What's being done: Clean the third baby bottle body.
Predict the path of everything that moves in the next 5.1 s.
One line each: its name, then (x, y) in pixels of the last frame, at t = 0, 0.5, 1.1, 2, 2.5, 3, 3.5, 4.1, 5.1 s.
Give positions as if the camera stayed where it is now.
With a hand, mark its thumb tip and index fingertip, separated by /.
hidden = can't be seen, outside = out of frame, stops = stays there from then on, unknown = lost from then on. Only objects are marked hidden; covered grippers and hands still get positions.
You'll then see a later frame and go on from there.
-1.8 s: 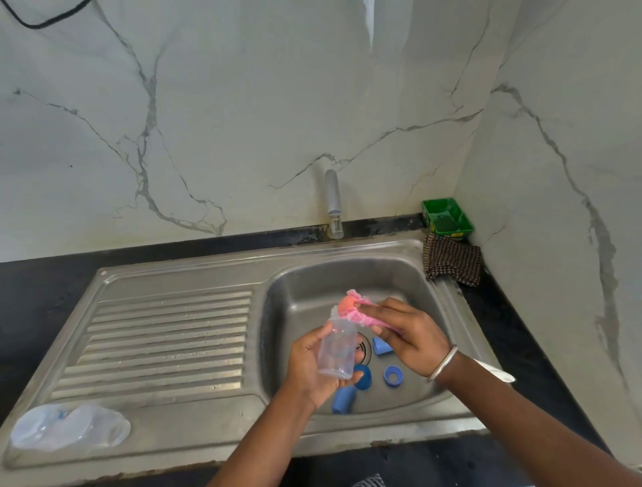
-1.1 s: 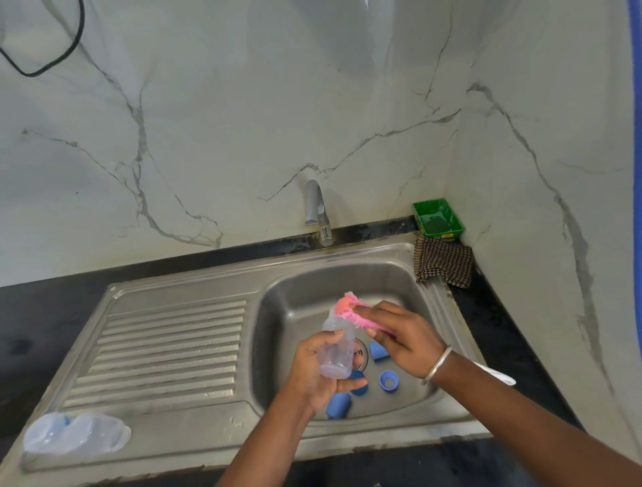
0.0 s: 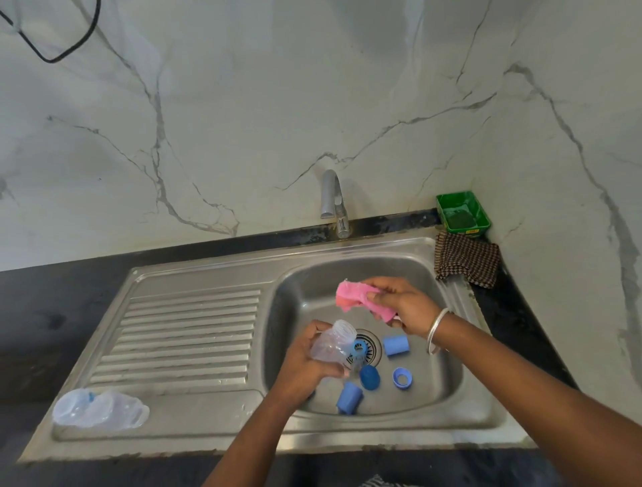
clear baby bottle body: (333, 343) (330, 336) (334, 344) (308, 335) (300, 351) (282, 355) (287, 354) (283, 331) (286, 327)
pink sponge bottle brush with white handle: (365, 299) (361, 319) (362, 330) (336, 329) (301, 351) (274, 358) (276, 357) (278, 333) (278, 327)
left hand: (347, 377)/(335, 342) (343, 366)/(333, 331) (351, 371)/(349, 330) (313, 363)/(320, 324) (293, 375)/(302, 336) (284, 387)/(290, 350) (290, 386)/(295, 348) (283, 357)/(293, 317) (278, 340)/(294, 314)
right hand: (366, 298)/(356, 291) (354, 316)/(356, 322) (358, 328)/(379, 321) (359, 334)/(356, 320) (349, 343)/(361, 355) (316, 353)/(314, 345) (313, 349)/(317, 343) (318, 336)/(323, 342) (312, 331)/(315, 353)

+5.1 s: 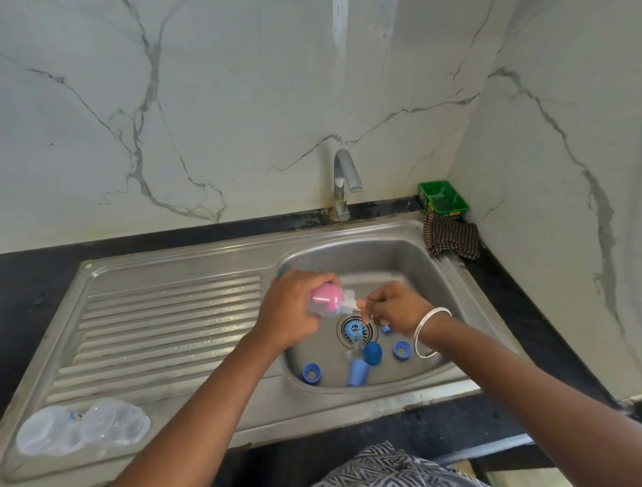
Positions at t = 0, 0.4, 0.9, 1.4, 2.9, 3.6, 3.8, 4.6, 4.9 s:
clear baby bottle body: (329, 299) (323, 300) (330, 310) (328, 312) (371, 289) (349, 256) (350, 250) (355, 244) (353, 245)
pink sponge bottle brush with white handle: (328, 297) (329, 300) (331, 313) (325, 312) (455, 236) (461, 228) stops
left hand: (320, 314)/(338, 285) (318, 330)/(330, 284) (329, 337)/(338, 305) (312, 321)/(340, 294) (388, 301)/(371, 278) (365, 269)/(351, 250) (365, 264)/(352, 242) (371, 260)/(358, 235) (369, 259)/(356, 235)
right hand: (356, 301)/(364, 321) (374, 297)/(373, 299) (366, 306)/(364, 302) (359, 314)/(357, 320) (483, 264)/(480, 263) (392, 231)/(389, 223) (359, 211)/(355, 208) (343, 202)/(346, 204) (343, 201)/(344, 202)

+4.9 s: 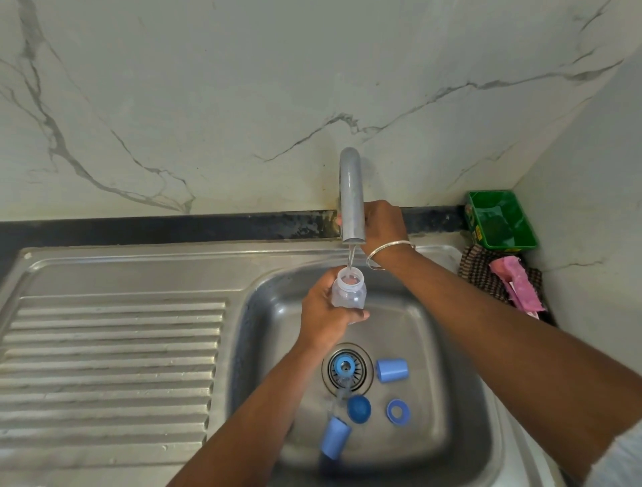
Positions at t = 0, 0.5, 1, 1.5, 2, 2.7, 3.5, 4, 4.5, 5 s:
clear baby bottle body: (349, 289) (348, 288) (348, 297) (348, 295) (347, 305) (348, 301) (346, 317) (313, 344) (338, 382) (346, 368)
left hand: (369, 314)/(356, 276) (357, 317)/(353, 281) (350, 300)/(348, 278) (341, 313)/(349, 290) (307, 316)/(326, 301) (306, 317)/(322, 301) (359, 337)/(348, 298) (318, 314)/(315, 335) (323, 358)/(347, 392) (287, 412)/(293, 414)
right hand: (346, 220)/(348, 219) (347, 301)/(345, 276) (353, 275)/(336, 296) (337, 286)/(340, 288) (340, 324)/(344, 286) (337, 317)/(347, 284) (338, 232)/(344, 222) (353, 259)/(351, 250) (329, 409)/(333, 365) (329, 371)/(353, 346)

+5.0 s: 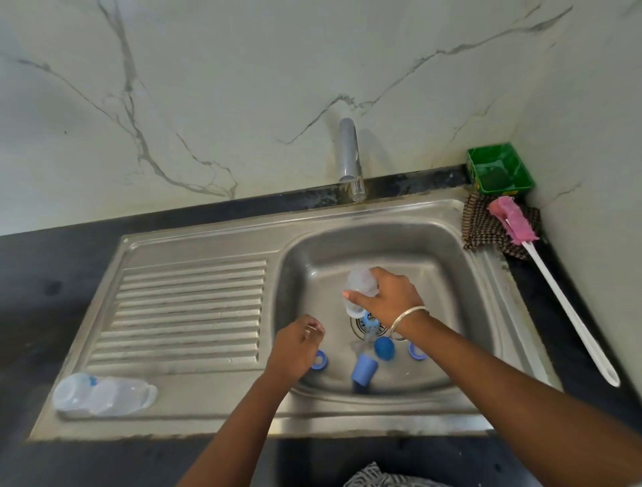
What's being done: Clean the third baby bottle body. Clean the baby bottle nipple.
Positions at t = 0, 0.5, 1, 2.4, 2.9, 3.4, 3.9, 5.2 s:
clear baby bottle body: (360, 292) (265, 295) (172, 378) (170, 391) stops
clear baby bottle nipple: hidden hidden hidden hidden hidden (351, 314) (362, 280) (363, 234)
left hand: (317, 332)/(322, 333) (277, 350)/(279, 340) (247, 422)/(251, 385) (301, 334)/(301, 318) (326, 323)/(323, 313) (329, 296)/(336, 313) (361, 271)/(359, 278) (370, 241)/(360, 228)
right hand: (344, 289)/(366, 277) (246, 304)/(270, 284) (150, 411)/(162, 370) (371, 326)/(369, 320) (366, 340)/(354, 335) (359, 305)/(353, 308) (367, 271)/(364, 270) (360, 182)/(362, 190)

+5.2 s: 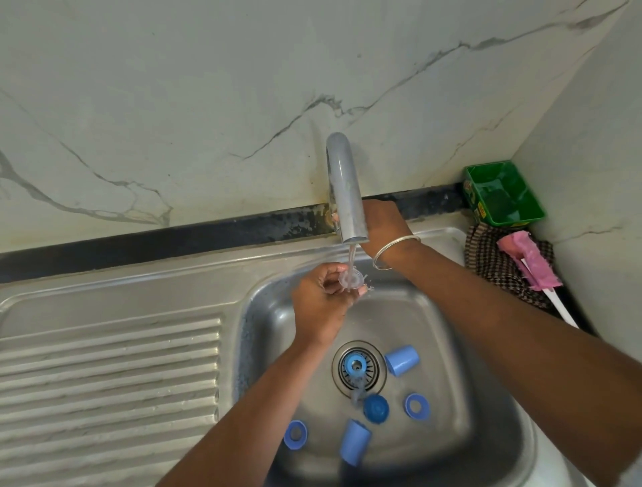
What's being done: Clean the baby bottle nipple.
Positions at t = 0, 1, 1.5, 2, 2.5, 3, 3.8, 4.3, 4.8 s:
pink sponge bottle brush with white handle: (531, 262) (531, 262) (531, 262) (531, 262) (531, 262) (531, 262) (527, 254) (515, 256) (420, 342)
clear baby bottle nipple: (351, 279) (343, 286) (343, 286) (348, 289) (331, 330) (323, 406) (393, 379) (419, 388) (383, 384)
left hand: (361, 291)/(349, 273) (350, 289)/(353, 290) (360, 291)/(346, 282) (360, 301)/(349, 284) (338, 326)/(337, 337) (327, 399)/(327, 409) (409, 382)/(407, 380) (422, 375)/(421, 379) (383, 376)/(386, 379)
right hand: (349, 215)/(351, 225) (348, 217)/(349, 225) (347, 217)/(353, 231) (337, 218)/(343, 222) (344, 221)/(346, 216) (368, 385)/(369, 392) (531, 310)/(541, 287) (544, 306)/(543, 252) (436, 374)/(425, 338)

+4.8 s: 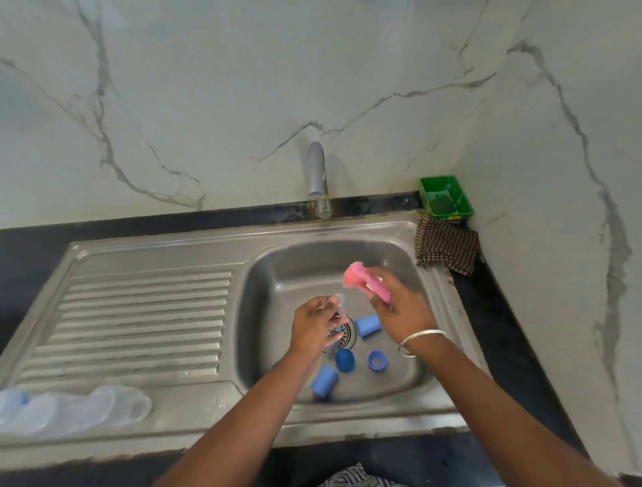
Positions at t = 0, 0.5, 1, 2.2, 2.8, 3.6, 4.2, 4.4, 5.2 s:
pink sponge bottle brush with white handle: (368, 283) (315, 315) (321, 300) (328, 316) (331, 310) (340, 296) (337, 306) (339, 316) (343, 323)
clear baby bottle nipple: (338, 304) (323, 307) (307, 309) (310, 306) (310, 313) (326, 313) (320, 320) (310, 318) (312, 312)
left hand: (338, 298)/(341, 303) (301, 310)/(303, 304) (304, 308)/(310, 305) (309, 315)/(318, 318) (312, 311)/(317, 312) (327, 309)/(319, 303) (329, 327)/(320, 313) (318, 323)/(321, 316) (313, 323)/(317, 309)
right hand: (370, 293)/(364, 267) (316, 329)/(296, 303) (318, 314)/(301, 291) (337, 341)/(313, 316) (326, 325)/(310, 298) (331, 324)/(329, 288) (330, 315)/(316, 301) (332, 325)/(313, 310) (336, 338)/(326, 315)

